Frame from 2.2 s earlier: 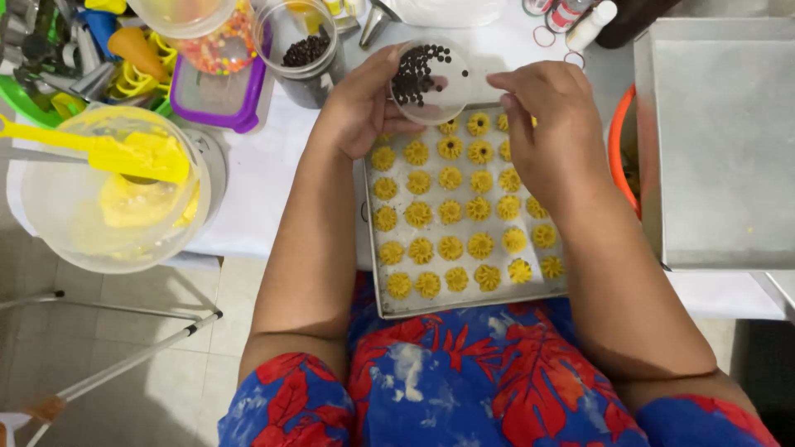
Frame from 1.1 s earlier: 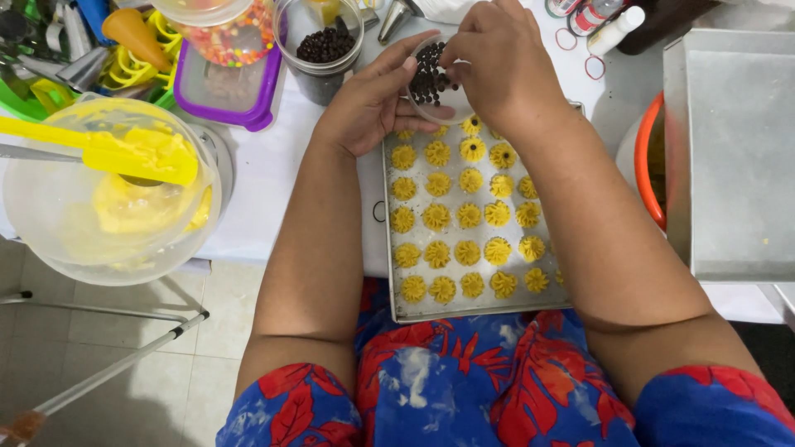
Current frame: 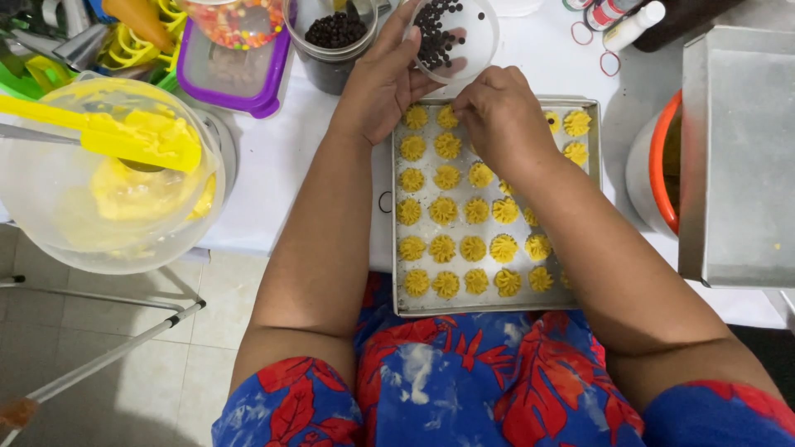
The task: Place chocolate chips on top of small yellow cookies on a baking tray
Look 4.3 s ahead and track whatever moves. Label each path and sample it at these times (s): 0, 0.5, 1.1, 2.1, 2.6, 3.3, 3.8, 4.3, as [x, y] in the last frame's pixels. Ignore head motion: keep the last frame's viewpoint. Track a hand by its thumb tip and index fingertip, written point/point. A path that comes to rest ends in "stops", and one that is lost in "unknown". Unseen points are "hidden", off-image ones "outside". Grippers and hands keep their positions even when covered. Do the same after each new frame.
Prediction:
round clear plastic lid with chocolate chips: [455, 38] [453, 41] [453, 39] [460, 73] [459, 73] [459, 73] [453, 75] [458, 65]
left hand: [416, 33]/outside [417, 31]/outside [418, 31]/outside [441, 59]/[462, 27] [441, 59]/[462, 27] [440, 59]/[464, 27] [443, 60]/[465, 30] [435, 48]/[452, 17]
right hand: [464, 112]/[457, 109] [463, 109]/[454, 109] [469, 116]/[451, 110] [469, 65]/[467, 60] [470, 72]/[469, 67] [470, 65]/[463, 62] [463, 68]/[463, 71] [470, 72]/[472, 68]

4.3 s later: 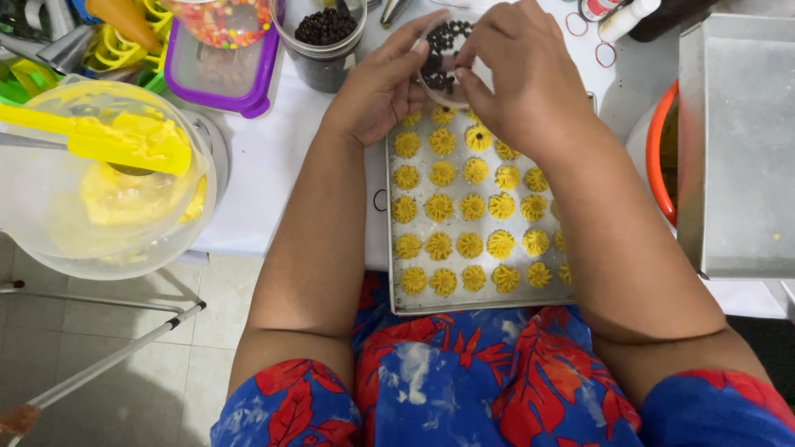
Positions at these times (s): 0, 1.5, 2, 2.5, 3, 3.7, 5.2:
round clear plastic lid with chocolate chips: [452, 62] [451, 41] [461, 56] [468, 88] [465, 88] [463, 87] [452, 42]
chocolate chip: [457, 70] [445, 141] [445, 141] [445, 141] [445, 141] [445, 141] hidden
left hand: [429, 45]/[446, 14] [413, 34]/outside [425, 46]/[446, 11] [437, 71]/[463, 38] [443, 69]/[467, 39] [440, 70]/[465, 38] [413, 35]/outside
right hand: [465, 69]/[466, 65] [471, 144]/[456, 131] [603, 34]/[595, 29] [502, 64]/[496, 52] [486, 57]/[488, 66] [497, 53]/[499, 66] [417, 127]/[418, 140]

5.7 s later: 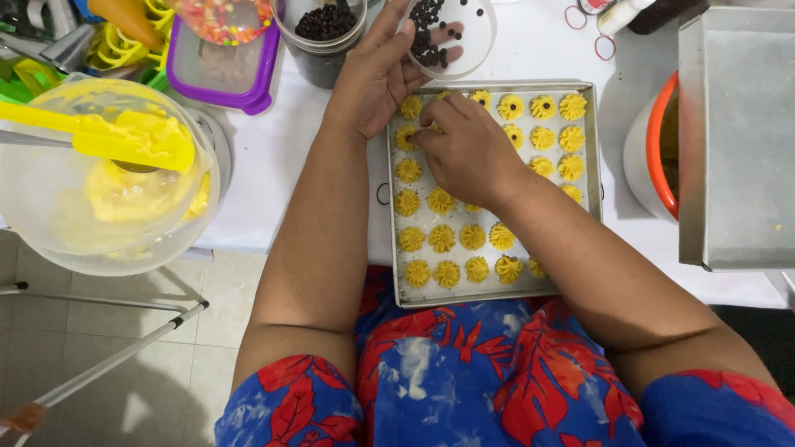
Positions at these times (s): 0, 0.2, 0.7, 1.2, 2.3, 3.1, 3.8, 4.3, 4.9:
round clear plastic lid with chocolate chips: [451, 35] [451, 34] [465, 63] [459, 71] [445, 19] [446, 20] [448, 22] [470, 74] [464, 74]
left hand: [411, 26]/outside [413, 26]/outside [433, 49]/[456, 16] [438, 53]/[462, 19] [406, 14]/outside [407, 13]/outside [404, 14]/outside [438, 57]/[463, 24] [439, 58]/[464, 25]
right hand: [423, 137]/[414, 136] [438, 134]/[420, 126] [500, 37]/[497, 24] [465, 57]/[471, 56] [419, 109]/[418, 109] [414, 100]/[419, 105] [444, 116]/[422, 104] [496, 72]/[493, 58] [482, 76]/[470, 73]

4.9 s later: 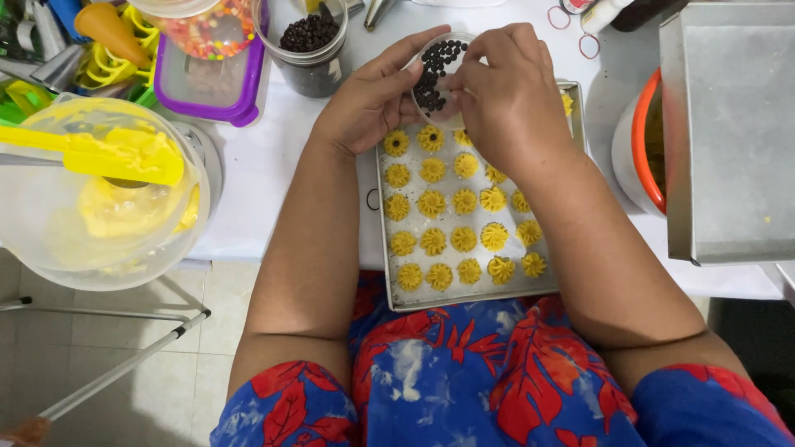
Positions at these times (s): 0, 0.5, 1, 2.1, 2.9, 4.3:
round clear plastic lid with chocolate chips: [447, 81] [438, 47] [434, 45] [438, 46] [437, 47] [494, 161]
metal baking tray of yellow cookies: [482, 195] [482, 195] [482, 195] [482, 195] [481, 193] [452, 186]
chocolate chip: hidden [552, 48] [565, 98] [557, 102] [551, 107] [551, 107]
left hand: [422, 66]/[446, 32] [395, 41]/[410, 3] [392, 39]/[406, 0] [394, 38]/[410, 4] [395, 36]/[411, 2] [463, 152]/[469, 120]
right hand: [465, 82]/[453, 79] [560, 39]/[562, 45] [578, 99]/[575, 97] [574, 105]/[563, 96] [577, 177]/[582, 129] [555, 168]/[557, 126]

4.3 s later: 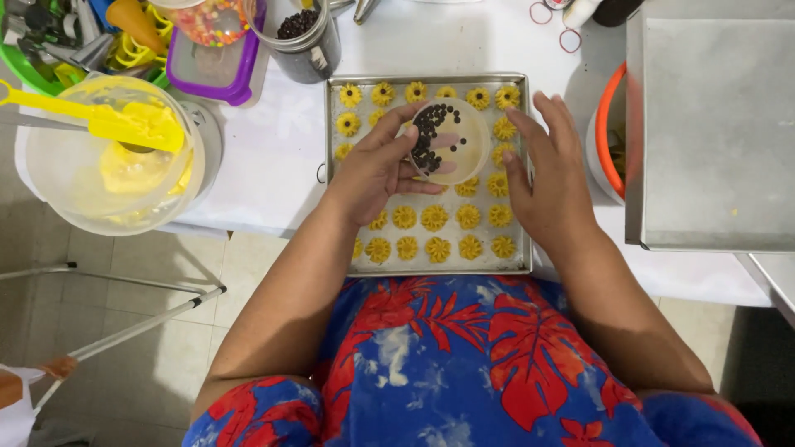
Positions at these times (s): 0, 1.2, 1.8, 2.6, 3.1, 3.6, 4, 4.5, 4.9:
round clear plastic lid with chocolate chips: [447, 142] [452, 164] [452, 164] [454, 166] [419, 129] stops
chocolate chip: hidden hidden hidden [472, 161] [514, 110] [508, 124] stops
left hand: [413, 130]/[428, 104] [424, 153]/[438, 124] [422, 154]/[437, 127] [424, 155]/[440, 126] [385, 136]/[383, 105] stops
right hand: [510, 152]/[512, 112] [473, 163]/[474, 162] [478, 154]/[478, 153] [476, 161]/[475, 160] [524, 111]/[517, 108] [514, 125]/[513, 121] [514, 126]/[513, 124] [525, 135]/[513, 126] [526, 134]/[512, 126]

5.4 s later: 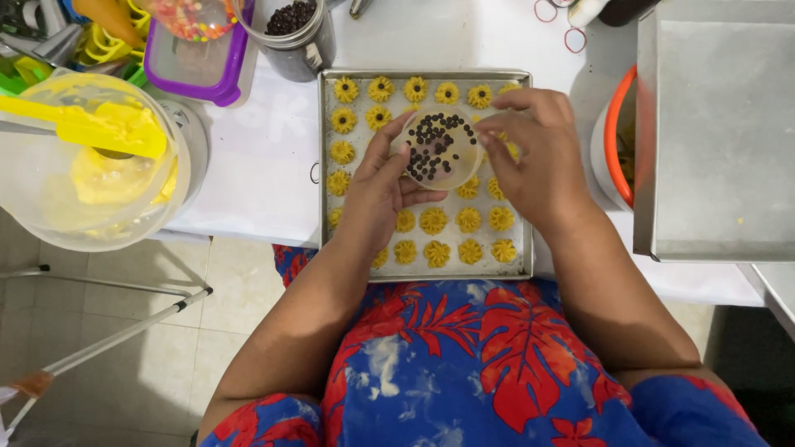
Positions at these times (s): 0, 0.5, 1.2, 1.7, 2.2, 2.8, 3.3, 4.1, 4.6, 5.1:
round clear plastic lid with chocolate chips: [441, 147] [442, 156] [443, 157] [400, 124] [395, 122] [400, 124] [400, 125] [438, 149] [443, 152] [435, 143]
chocolate chip: hidden hidden hidden [493, 95] [480, 119] [480, 123] [477, 124] hidden hidden hidden
left hand: [403, 147]/[409, 116] [411, 150]/[420, 118] [414, 152]/[425, 122] [369, 138]/[360, 104] [363, 139]/[352, 106] [367, 138]/[357, 107] [366, 139]/[359, 108] [408, 149]/[410, 117] [412, 150]/[416, 118] [402, 146]/[402, 112]
right hand: [488, 133]/[478, 130] [453, 145]/[452, 148] [452, 151]/[453, 154] [502, 96]/[499, 90] [490, 121]/[486, 117] [497, 122]/[486, 115] [500, 126]/[481, 118] [462, 136]/[458, 134] [463, 142]/[462, 141] [511, 125]/[510, 125]

